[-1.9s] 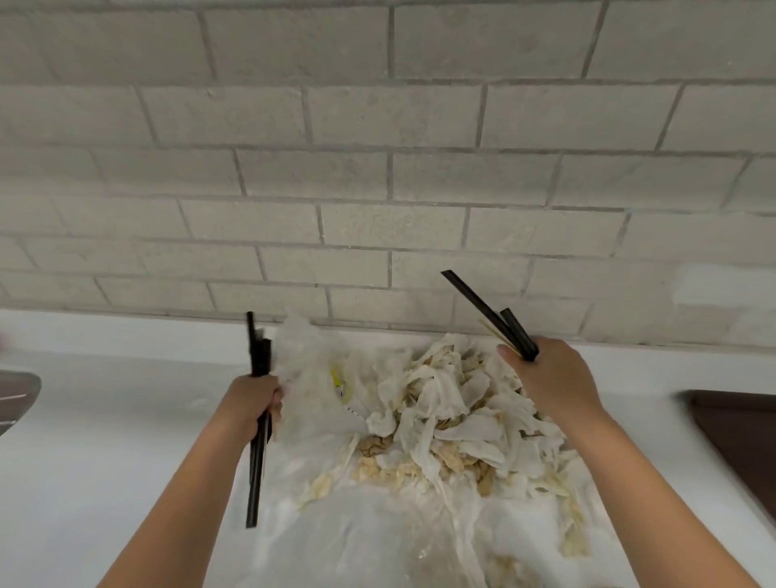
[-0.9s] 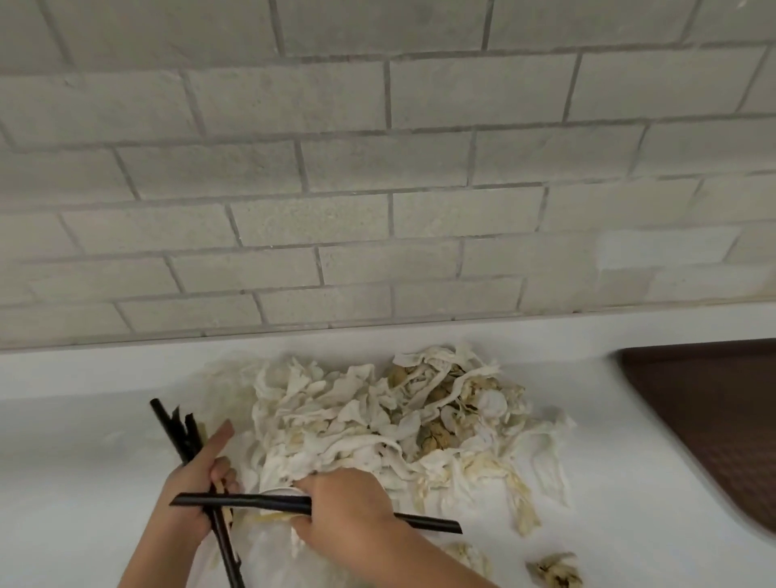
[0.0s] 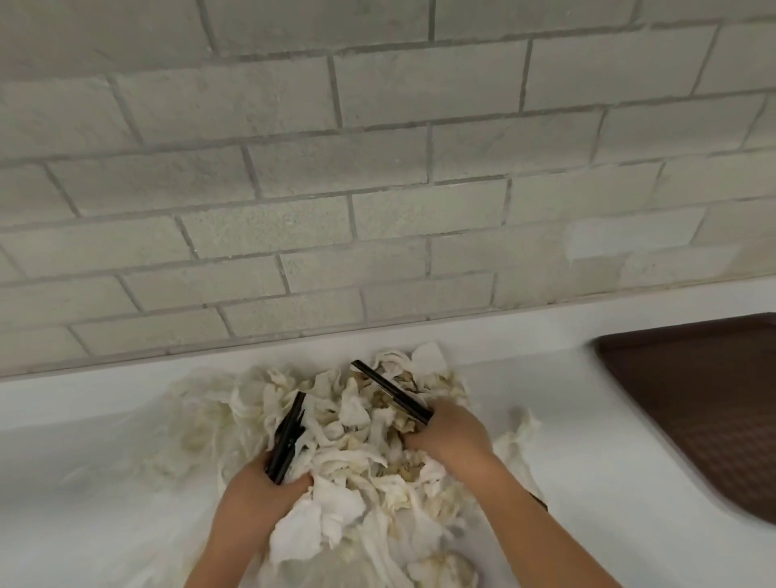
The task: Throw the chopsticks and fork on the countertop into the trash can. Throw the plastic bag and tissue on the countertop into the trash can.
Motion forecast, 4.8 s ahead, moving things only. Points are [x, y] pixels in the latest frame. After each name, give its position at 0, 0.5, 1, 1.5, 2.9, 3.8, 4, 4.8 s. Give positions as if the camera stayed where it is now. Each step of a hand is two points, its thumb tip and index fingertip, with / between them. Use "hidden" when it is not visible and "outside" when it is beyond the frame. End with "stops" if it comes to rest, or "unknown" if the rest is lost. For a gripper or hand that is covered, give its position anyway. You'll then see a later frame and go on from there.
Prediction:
bundle of black straws, fork and wooden sticks: [283, 455] [219, 479] [217, 496] outside outside outside stops
bundle of black straws and wooden sticks: [415, 410] [458, 379] [534, 461] outside outside outside stops
pile of crumpled white and brown tissues: [364, 461] [362, 461] [370, 408] stops
left hand: [317, 471]/[294, 456] [266, 448]/[263, 461] [265, 421]/[261, 465] outside outside outside outside outside
right hand: [400, 440]/[418, 423] [420, 394]/[439, 394] [487, 414]/[454, 411] outside outside outside outside outside

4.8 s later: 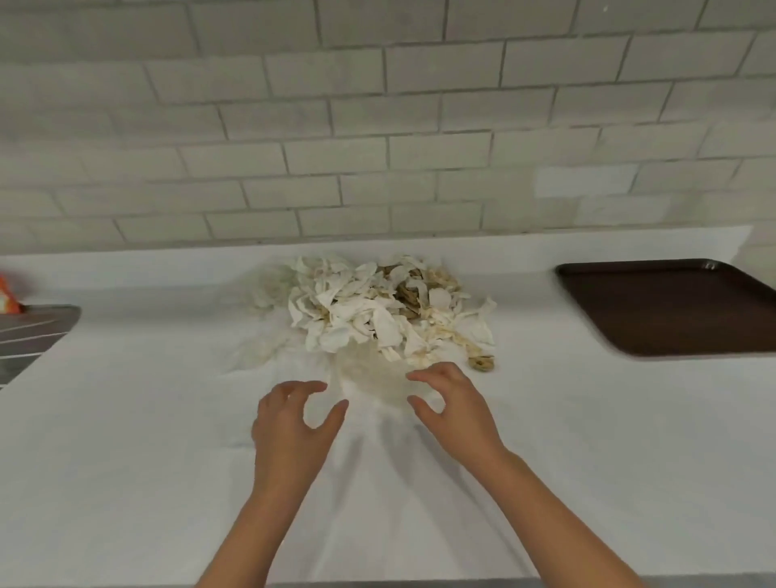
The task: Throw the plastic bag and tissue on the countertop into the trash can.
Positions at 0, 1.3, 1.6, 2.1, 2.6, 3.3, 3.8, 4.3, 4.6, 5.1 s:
small clear plastic bag: [346, 376] [307, 407] [301, 412] [311, 418] [331, 418] outside outside outside outside outside
crumpled translucent plastic bag: [388, 378] [427, 343] [417, 377] [372, 414] [411, 420] outside outside outside outside outside
left hand: [351, 400]/[327, 386] [310, 390]/[282, 402] [279, 405]/[298, 380] [326, 416]/[296, 378] [341, 428]/[333, 421] outside outside outside outside outside
right hand: [410, 395]/[405, 372] [424, 333]/[446, 343] [416, 363]/[408, 332] [343, 414]/[390, 398] [414, 426]/[415, 427] outside outside outside outside outside

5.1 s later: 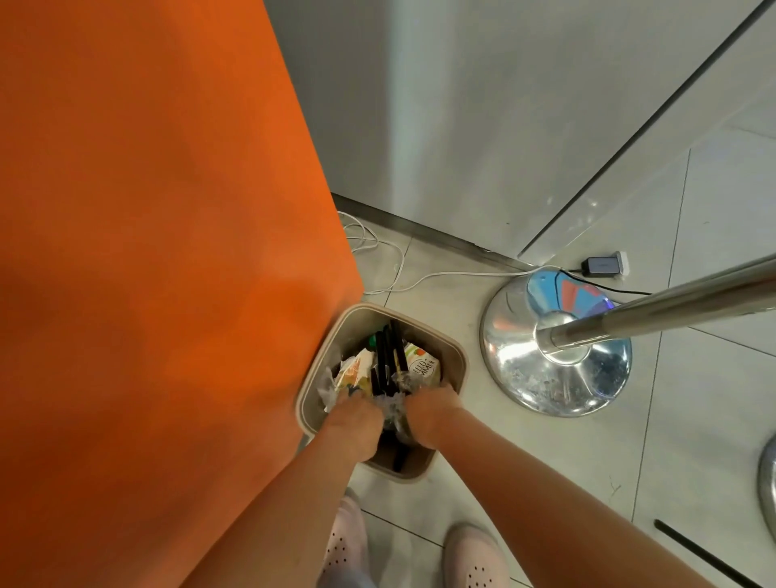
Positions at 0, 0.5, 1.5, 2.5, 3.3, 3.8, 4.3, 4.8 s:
small clear plastic bag: [378, 406] [328, 371] hidden hidden hidden hidden hidden hidden
left hand: [362, 429]/[371, 415] [363, 422]/[384, 401] unknown
right hand: [421, 419]/[418, 405] [413, 409]/[400, 372] unknown

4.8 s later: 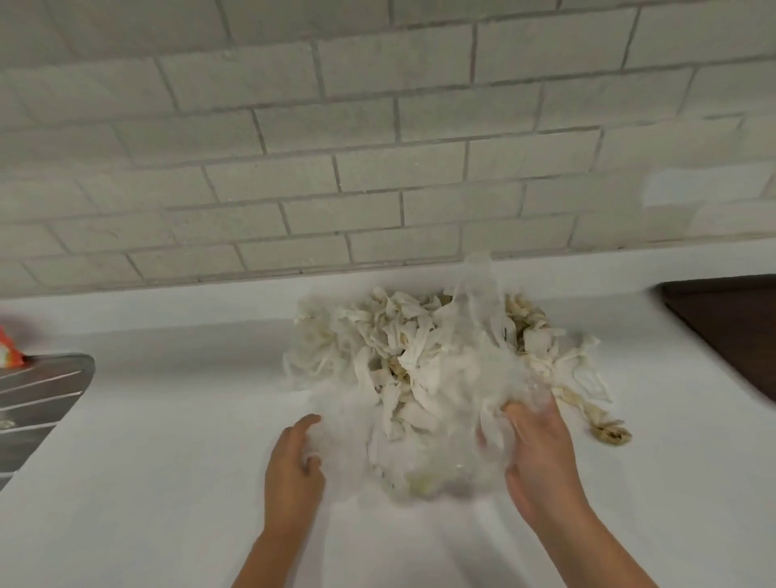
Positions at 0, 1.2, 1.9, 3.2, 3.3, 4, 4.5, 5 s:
thin clear plastic bag: [337, 439] [301, 317] [264, 312] [289, 415] [302, 420] [361, 454] [396, 492] [395, 517]
clear plastic bag with yellow label: [467, 406] [321, 406] [331, 412] [473, 415] [481, 431] [493, 480] [506, 487] [583, 488]
left hand: [306, 466]/[326, 429] [311, 325]/[306, 299] [274, 314]/[272, 310] [301, 407]/[317, 389] [314, 409]/[334, 394] [359, 463]/[357, 415] [372, 505]/[389, 493] [389, 522]/[378, 506]
right hand: [494, 405]/[502, 363] [331, 389]/[324, 358] [347, 405]/[349, 395] [498, 435]/[484, 400] [498, 441]/[498, 413] [512, 509]/[538, 514] [534, 501]/[531, 487] [598, 505]/[595, 483]

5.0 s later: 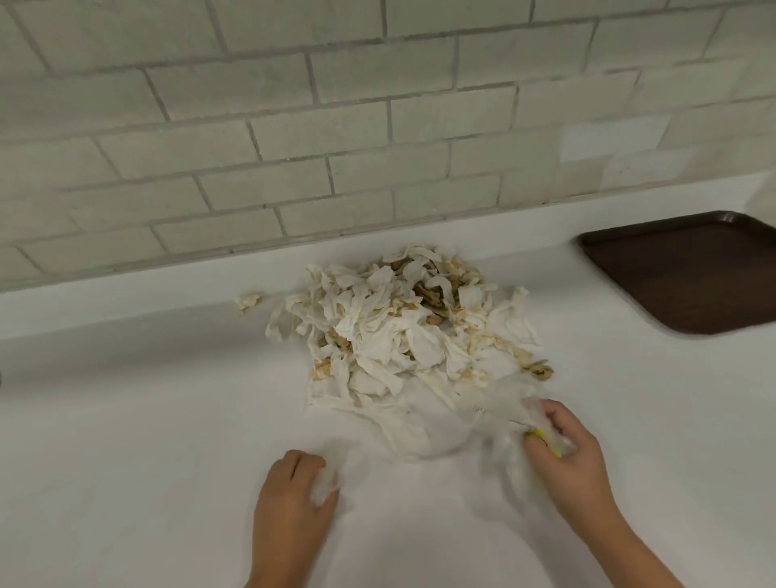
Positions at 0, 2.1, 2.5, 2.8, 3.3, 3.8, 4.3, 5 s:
thin clear plastic bag: [330, 473] outside outside outside outside outside outside outside
clear plastic bag with yellow label: [509, 424] outside outside outside outside outside outside outside
left hand: [336, 481]/[325, 468] outside outside outside outside outside outside outside
right hand: [522, 437]/[518, 418] outside outside outside outside outside outside outside

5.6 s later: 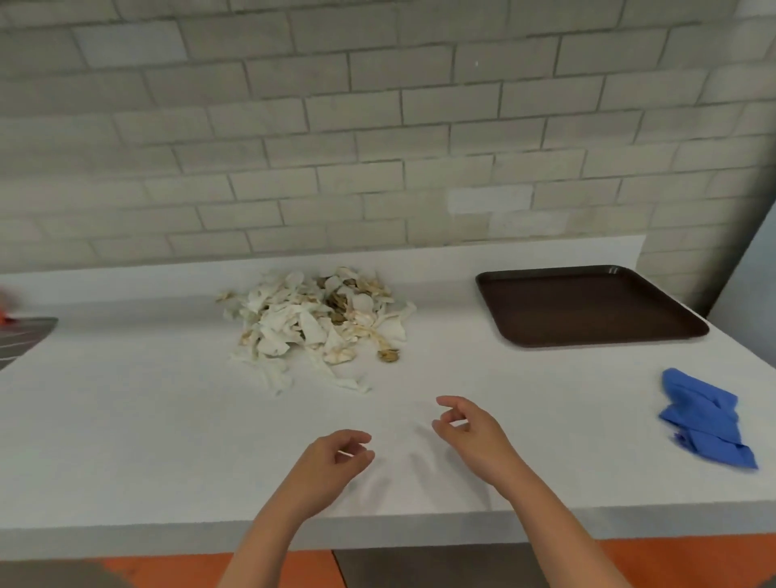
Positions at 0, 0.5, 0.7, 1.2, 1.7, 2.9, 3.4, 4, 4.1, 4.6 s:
pile of crumpled white and brown tissues: [318, 319] [318, 319] [318, 319] [328, 328] [334, 341] [353, 365] [344, 354] [336, 342] [335, 338] [337, 334]
small white and red sauce packet: hidden hidden hidden hidden hidden [327, 306] [337, 278] [364, 289] [373, 305] hidden
left hand: [374, 446]/[377, 436] [293, 383]/[298, 376] [273, 334]/[279, 321] [300, 322]/[283, 302] [337, 364]/[345, 336] [324, 338]/[323, 325] [293, 317]/[293, 310] [291, 309]/[297, 304] [318, 324]/[321, 318] [301, 299]/[302, 305]
right hand: [433, 418]/[434, 398] [355, 375]/[361, 357] [345, 355]/[345, 338] [334, 329]/[335, 315] [353, 309]/[357, 302] [335, 300]/[321, 302] [328, 279]/[332, 283] [368, 282]/[354, 275] [378, 303]/[356, 297] [345, 391]/[359, 374]

